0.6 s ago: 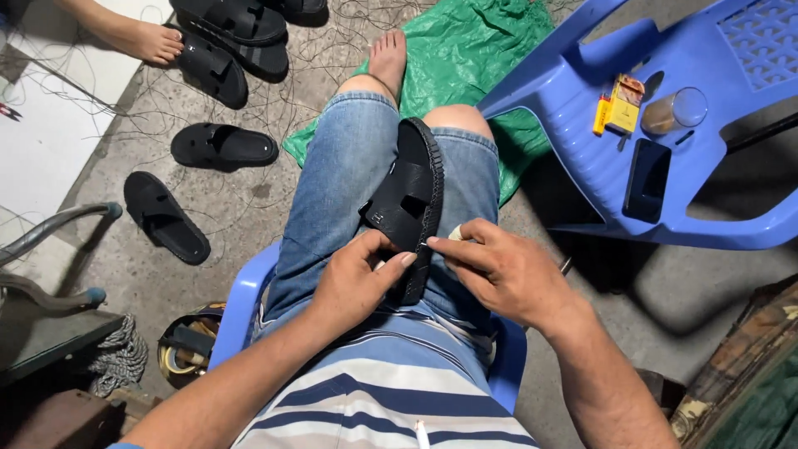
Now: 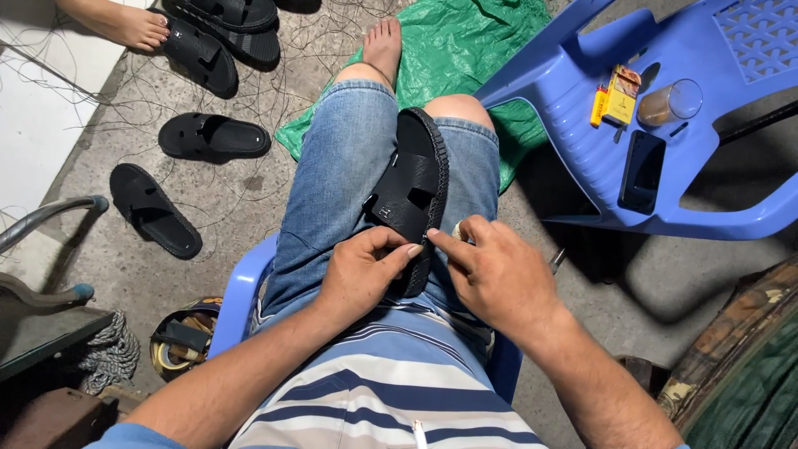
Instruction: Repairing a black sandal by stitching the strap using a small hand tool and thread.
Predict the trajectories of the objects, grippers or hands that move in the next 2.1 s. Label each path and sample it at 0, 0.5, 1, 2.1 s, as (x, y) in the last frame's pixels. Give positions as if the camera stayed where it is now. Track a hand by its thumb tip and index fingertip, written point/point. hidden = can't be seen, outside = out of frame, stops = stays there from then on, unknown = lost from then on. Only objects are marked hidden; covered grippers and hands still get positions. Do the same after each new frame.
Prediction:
small stitching awl with pale handle: (458, 232) (446, 232) (441, 230) (464, 263)
left hand: (414, 249)/(411, 246) (359, 272)/(365, 264) (384, 245)/(384, 234) (406, 258)/(408, 249)
right hand: (451, 260)/(433, 242) (445, 259)/(430, 243) (438, 253)/(423, 240) (433, 256)/(435, 261)

